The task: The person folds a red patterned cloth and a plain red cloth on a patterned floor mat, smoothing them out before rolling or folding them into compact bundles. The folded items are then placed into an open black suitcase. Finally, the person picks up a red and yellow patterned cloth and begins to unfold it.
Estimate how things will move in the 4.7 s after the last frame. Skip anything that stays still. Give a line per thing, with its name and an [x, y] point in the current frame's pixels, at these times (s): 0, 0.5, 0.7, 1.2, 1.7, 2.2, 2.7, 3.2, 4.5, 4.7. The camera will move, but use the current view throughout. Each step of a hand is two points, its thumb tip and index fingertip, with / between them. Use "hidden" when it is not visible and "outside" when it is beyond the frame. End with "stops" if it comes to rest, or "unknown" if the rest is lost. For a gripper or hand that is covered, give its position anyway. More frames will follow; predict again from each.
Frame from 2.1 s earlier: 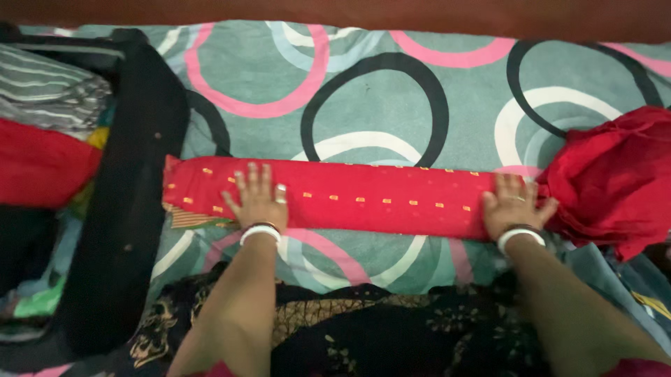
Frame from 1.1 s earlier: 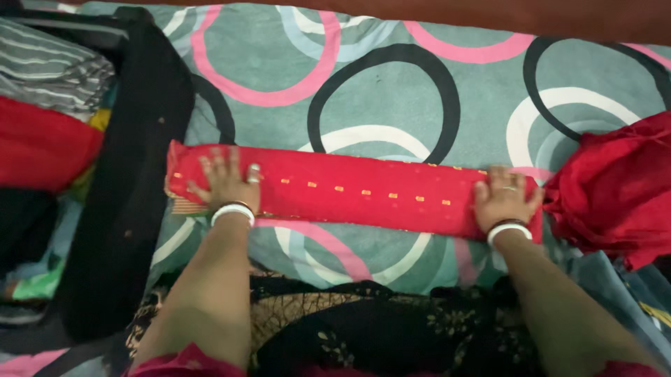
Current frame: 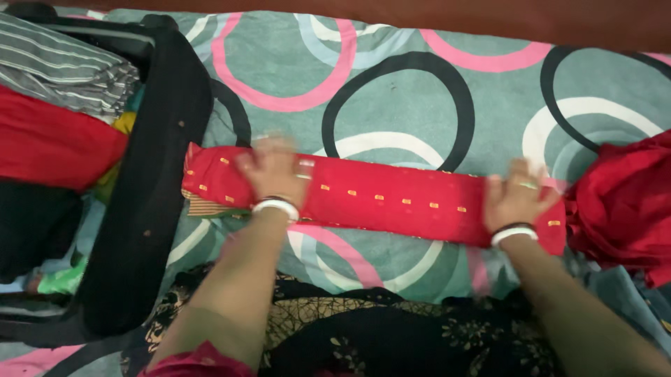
red cloth with gold motifs: [373, 197] [373, 197] [373, 197] [373, 197] [373, 197] [373, 197] [373, 197] [357, 201] [372, 197] [365, 200]
left hand: [306, 166]/[288, 140] [335, 189]/[324, 159] [260, 162]/[234, 142] [387, 215]/[387, 177] [270, 162]/[247, 140] [364, 203]/[365, 169] [238, 176]/[189, 186] [229, 157]/[217, 166] [266, 171]/[264, 133] [246, 166]/[252, 147]
right hand: [492, 179]/[516, 159] [438, 197]/[446, 173] [492, 186]/[502, 171] [403, 212]/[408, 183] [501, 184]/[520, 170] [420, 203]/[433, 173] [492, 199]/[521, 179] [360, 216]/[374, 176] [481, 213]/[467, 178] [486, 217]/[485, 180]

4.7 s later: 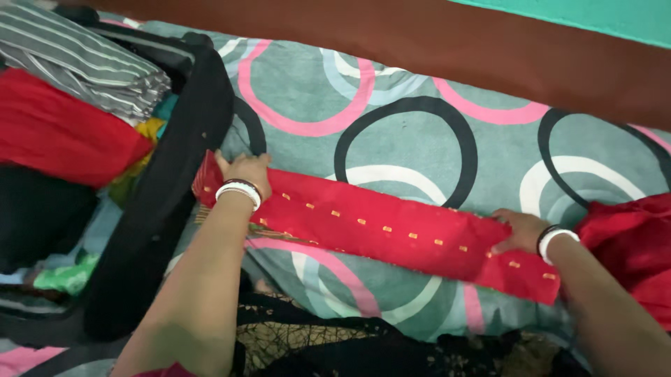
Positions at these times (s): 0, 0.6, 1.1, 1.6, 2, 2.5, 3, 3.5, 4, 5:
red cloth with gold motifs: [377, 225] [399, 205] [411, 214] [447, 229] [456, 225] [458, 225] [458, 226] [458, 231] [404, 220] [387, 222]
left hand: [260, 183]/[268, 164] [253, 204]/[266, 194] [274, 178]/[260, 180] [386, 232]/[389, 215] [383, 229]/[382, 214] [387, 263]/[405, 222] [356, 184]/[345, 169] [374, 207]/[343, 187] [348, 212]/[294, 172] [337, 255]/[340, 203]
right hand: [495, 249]/[494, 212] [528, 278]/[511, 236] [340, 218]/[360, 173] [314, 262]/[319, 223] [381, 247]/[390, 231] [464, 186]/[467, 166] [365, 237]/[390, 191] [350, 242]/[390, 192] [321, 238]/[330, 214] [369, 283]/[364, 239]

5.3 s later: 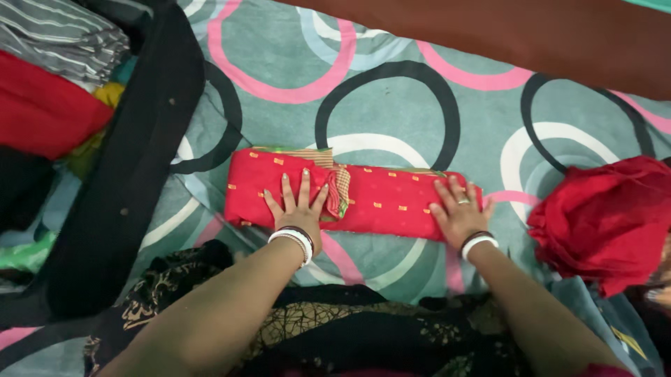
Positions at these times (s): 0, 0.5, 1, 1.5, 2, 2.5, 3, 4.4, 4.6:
red cloth with gold motifs: [356, 197] [355, 197] [390, 188] [375, 197] [376, 196] [405, 196] [412, 192] [417, 197] [417, 199]
left hand: [313, 232]/[324, 183] [318, 229]/[324, 182] [351, 238]/[340, 185] [355, 225]/[349, 181] [279, 151]/[254, 137] [377, 189]/[343, 142] [411, 220]/[376, 151] [358, 209]/[389, 178] [362, 211]/[390, 182]
right hand: [430, 208]/[437, 182] [451, 196]/[478, 184] [492, 178]/[493, 160] [382, 190]/[386, 169] [340, 203]/[341, 188] [367, 203]/[357, 192] [408, 211]/[408, 195] [421, 191]/[442, 167] [419, 196]/[433, 167]

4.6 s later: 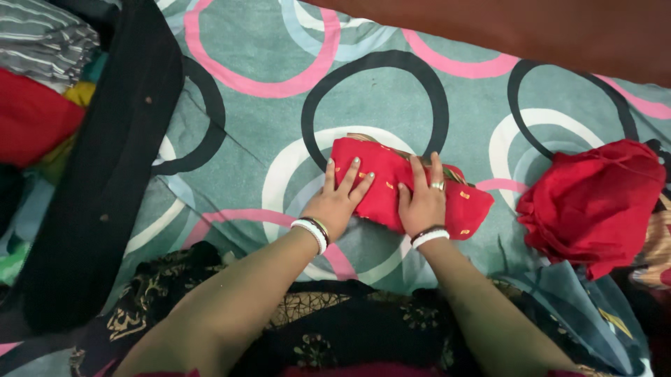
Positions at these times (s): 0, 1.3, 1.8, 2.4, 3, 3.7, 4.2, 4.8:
red cloth with gold motifs: [401, 188] [367, 202] [366, 203] [381, 222] [377, 233] [374, 206] [367, 212] [368, 208]
left hand: [346, 202]/[373, 172] [360, 238]/[361, 194] [329, 222]/[332, 153] [346, 255]/[367, 222] [364, 316]/[399, 290] [366, 208]/[371, 196] [360, 195]/[336, 168] [339, 181]/[336, 167]
right hand: [402, 185]/[415, 155] [373, 205]/[396, 195] [374, 209]/[386, 176] [415, 177]/[444, 158] [348, 191]/[351, 163] [436, 159]/[392, 162] [387, 183]/[389, 176] [391, 207]/[381, 195]

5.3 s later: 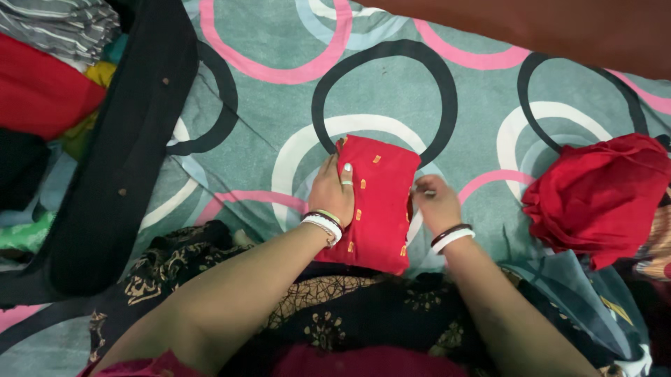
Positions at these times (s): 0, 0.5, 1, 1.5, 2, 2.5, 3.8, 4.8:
red cloth with gold motifs: [375, 205] [372, 205] [372, 218] hidden hidden hidden outside outside
left hand: [347, 166]/[340, 153] [368, 185]/[338, 170] [370, 181]/[357, 117] outside/[372, 274] unknown
right hand: [412, 194]/[414, 188] [387, 182]/[416, 178] [405, 186]/[411, 161] [395, 314]/[397, 264] outside outside [72, 94]/[123, 55] [60, 165]/[42, 115]

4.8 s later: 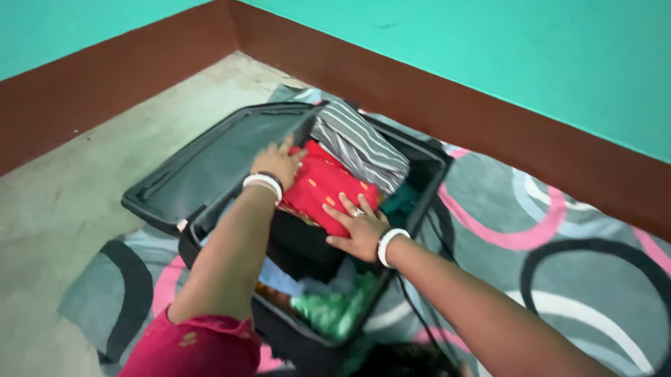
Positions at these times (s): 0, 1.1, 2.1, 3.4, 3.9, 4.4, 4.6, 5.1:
red cloth with gold motifs: [327, 194] [307, 176] stops
plain red cloth: hidden outside [549, 332] outside outside [654, 265] [549, 307] [541, 320]
left hand: [299, 165]/[306, 152] [480, 349]/[488, 316] [449, 313]/[442, 276] [558, 258]/[551, 250] [581, 165]/[576, 172] [469, 234]/[447, 244] [422, 288]/[407, 283] [436, 310]/[438, 287]
right hand: [329, 245]/[326, 208] outside outside outside outside outside outside outside

